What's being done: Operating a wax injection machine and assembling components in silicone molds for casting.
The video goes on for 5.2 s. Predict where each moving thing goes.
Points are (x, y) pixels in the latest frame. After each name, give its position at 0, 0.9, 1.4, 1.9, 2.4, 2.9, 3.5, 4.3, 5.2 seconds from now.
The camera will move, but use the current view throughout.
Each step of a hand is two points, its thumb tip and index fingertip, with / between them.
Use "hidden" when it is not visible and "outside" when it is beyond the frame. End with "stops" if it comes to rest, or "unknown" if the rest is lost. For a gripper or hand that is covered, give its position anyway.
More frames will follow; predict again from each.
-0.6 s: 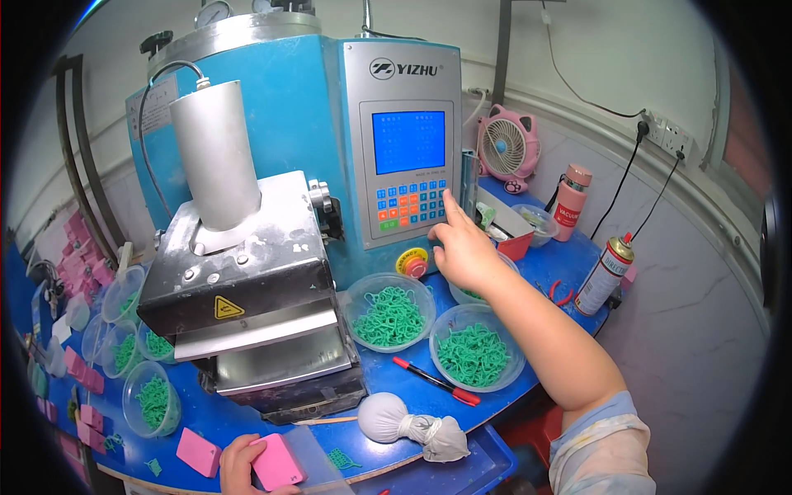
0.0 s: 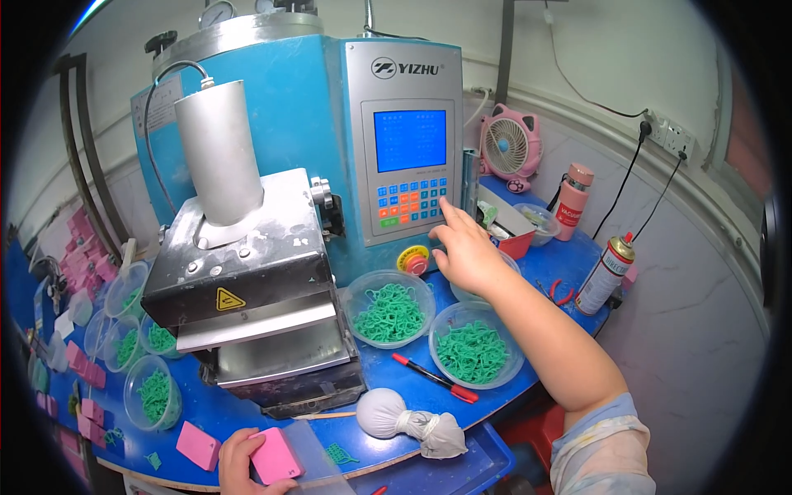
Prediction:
right hand: (439, 255)/(436, 238) (431, 258)/(433, 251) (429, 263)/(432, 253) (432, 272)/(436, 258) (428, 274)/(429, 257) (435, 271)/(439, 261) (432, 275)/(434, 259) (431, 259)/(433, 239) (440, 254)/(444, 247)

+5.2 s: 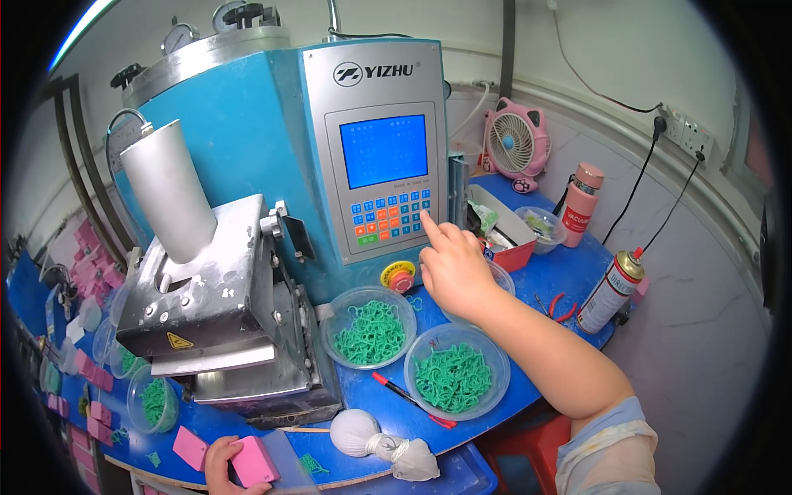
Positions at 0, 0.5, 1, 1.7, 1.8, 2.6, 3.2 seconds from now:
right hand: (428, 269)/(433, 261) (430, 279)/(428, 268) (417, 286)/(414, 275) (417, 249)/(420, 240) (417, 248)/(419, 239) (434, 250)/(438, 237) (431, 274)/(431, 247)

